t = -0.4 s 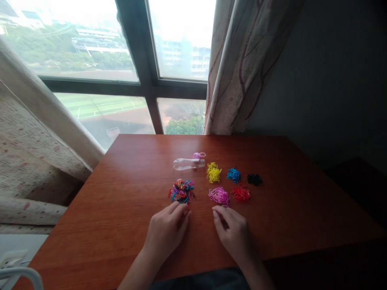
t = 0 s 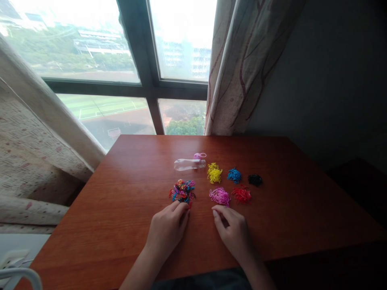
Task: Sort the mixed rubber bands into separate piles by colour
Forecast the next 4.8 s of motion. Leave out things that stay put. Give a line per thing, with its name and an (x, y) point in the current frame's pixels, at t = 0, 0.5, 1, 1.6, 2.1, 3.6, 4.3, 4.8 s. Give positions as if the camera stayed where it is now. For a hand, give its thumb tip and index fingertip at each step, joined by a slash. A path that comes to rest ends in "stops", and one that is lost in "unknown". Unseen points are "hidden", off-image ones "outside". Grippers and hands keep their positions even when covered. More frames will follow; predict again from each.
red rubber band: (189, 207) (209, 198) (250, 193) hidden hidden hidden hidden hidden
blue rubber band: hidden hidden (187, 205) (187, 205) (187, 205) (191, 206) (237, 172) (233, 172)
left hand: (187, 210)/(188, 212) (205, 200)/(207, 202) (245, 194)/(244, 194) (189, 205)/(193, 205) (176, 210)/(178, 208) stops
right hand: (218, 212)/(211, 212) (210, 223)/(205, 227) (215, 224)/(210, 227) (211, 220)/(204, 222) (204, 213)/(198, 214) (196, 209)/(194, 213) (240, 172)/(239, 174) (235, 174)/(236, 177)

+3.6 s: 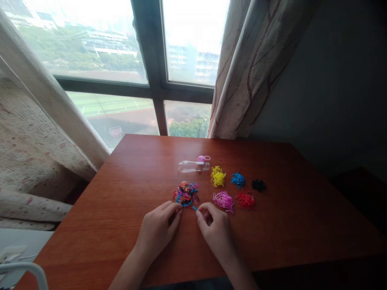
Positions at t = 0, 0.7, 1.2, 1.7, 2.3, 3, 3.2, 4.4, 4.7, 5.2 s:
blue rubber band: (195, 209) (241, 176) (237, 176) hidden hidden hidden hidden hidden hidden hidden
red rubber band: hidden hidden hidden hidden (192, 207) (192, 207) (191, 206) (251, 201) (248, 200) hidden
left hand: (179, 211)/(182, 212) (179, 211)/(182, 212) (179, 211)/(181, 212) (180, 212)/(182, 212) (179, 210)/(183, 202) (180, 211)/(181, 211) stops
right hand: (199, 212)/(198, 216) (244, 176)/(243, 178) (239, 178)/(240, 181) (216, 207)/(214, 211) (206, 222)/(203, 226) (198, 212)/(195, 213) (195, 210)/(193, 211) (255, 202)/(255, 204) (251, 202)/(251, 202) (223, 214)/(219, 215)

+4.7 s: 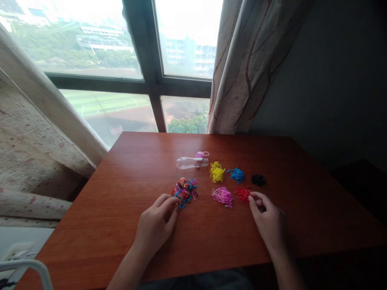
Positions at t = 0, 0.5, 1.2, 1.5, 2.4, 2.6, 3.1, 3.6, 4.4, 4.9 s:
blue rubber band: hidden (183, 206) (187, 199) (187, 197) (219, 184) (238, 170) hidden hidden hidden hidden
black rubber band: hidden hidden hidden hidden hidden hidden (198, 203) (198, 203) (200, 207) (264, 182)
left hand: (175, 208)/(179, 205) (178, 209)/(181, 205) (186, 200)/(187, 198) (184, 199)/(185, 199) (214, 184)/(217, 184) (238, 170)/(237, 167) (235, 165)/(233, 158) (180, 198)/(183, 199) (179, 206)/(183, 204) (179, 205)/(183, 204)
right hand: (250, 197)/(250, 197) (222, 210)/(217, 211) (219, 212)/(215, 212) (220, 212)/(215, 212) (218, 214)/(212, 214) (218, 213)/(212, 214) (217, 213)/(212, 213) (214, 212)/(209, 214) (205, 212)/(202, 215) (269, 184)/(268, 185)

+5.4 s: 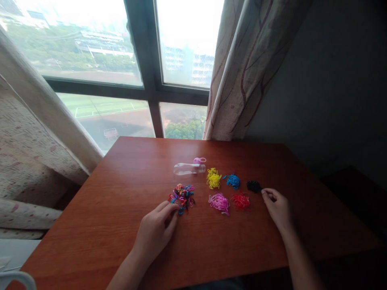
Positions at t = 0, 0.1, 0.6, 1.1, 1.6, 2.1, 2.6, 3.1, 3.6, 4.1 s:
blue rubber band: hidden hidden hidden (172, 203) (173, 203) (174, 203) (197, 195) (235, 177) hidden hidden
left hand: (176, 213)/(180, 212) (175, 213)/(180, 212) (171, 209)/(174, 209) (170, 207)/(171, 205) (169, 208)/(171, 208) (170, 208)/(172, 208) (193, 198)/(194, 200) (229, 177)/(231, 177) (219, 185)/(221, 185) (177, 208)/(179, 209)
right hand: (264, 191)/(263, 193) (264, 192)/(263, 193) (217, 213)/(212, 218) (207, 221)/(203, 224) (207, 221)/(203, 224) (207, 220)/(203, 224) (207, 220)/(202, 223) (210, 221)/(207, 227) (207, 220)/(203, 223) (206, 221)/(201, 223)

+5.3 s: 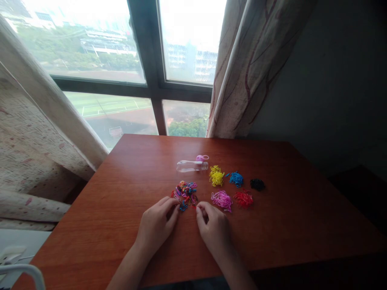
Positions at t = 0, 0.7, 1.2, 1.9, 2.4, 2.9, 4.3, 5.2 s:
red rubber band: (195, 205) (217, 210) (249, 200) hidden hidden hidden hidden hidden
black rubber band: hidden (196, 206) (196, 206) (196, 206) (196, 206) (196, 206) (262, 186) hidden
right hand: (200, 209)/(195, 212) (223, 215)/(218, 216) (253, 201)/(252, 202) (209, 218)/(205, 220) (207, 214)/(202, 216) (202, 210)/(199, 213) (265, 186)/(265, 187) (223, 214)/(217, 216)

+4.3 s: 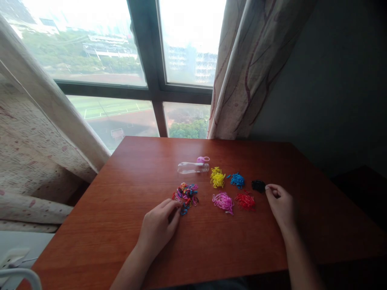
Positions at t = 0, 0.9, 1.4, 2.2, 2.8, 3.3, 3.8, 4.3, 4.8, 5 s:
blue rubber band: hidden (184, 210) (180, 208) (235, 174) hidden hidden hidden hidden hidden hidden
left hand: (179, 209)/(182, 209) (180, 214)/(181, 215) (177, 209)/(177, 213) (232, 175)/(230, 177) (227, 173)/(226, 175) (182, 196)/(184, 196) (176, 208)/(179, 206) stops
right hand: (267, 187)/(267, 188) (224, 216)/(219, 218) (222, 217)/(218, 219) (212, 222)/(208, 225) (213, 222)/(207, 224) (212, 223)/(206, 224) (205, 212)/(201, 214) (200, 206)/(196, 204) (198, 204)/(197, 206) (199, 206)/(197, 209)

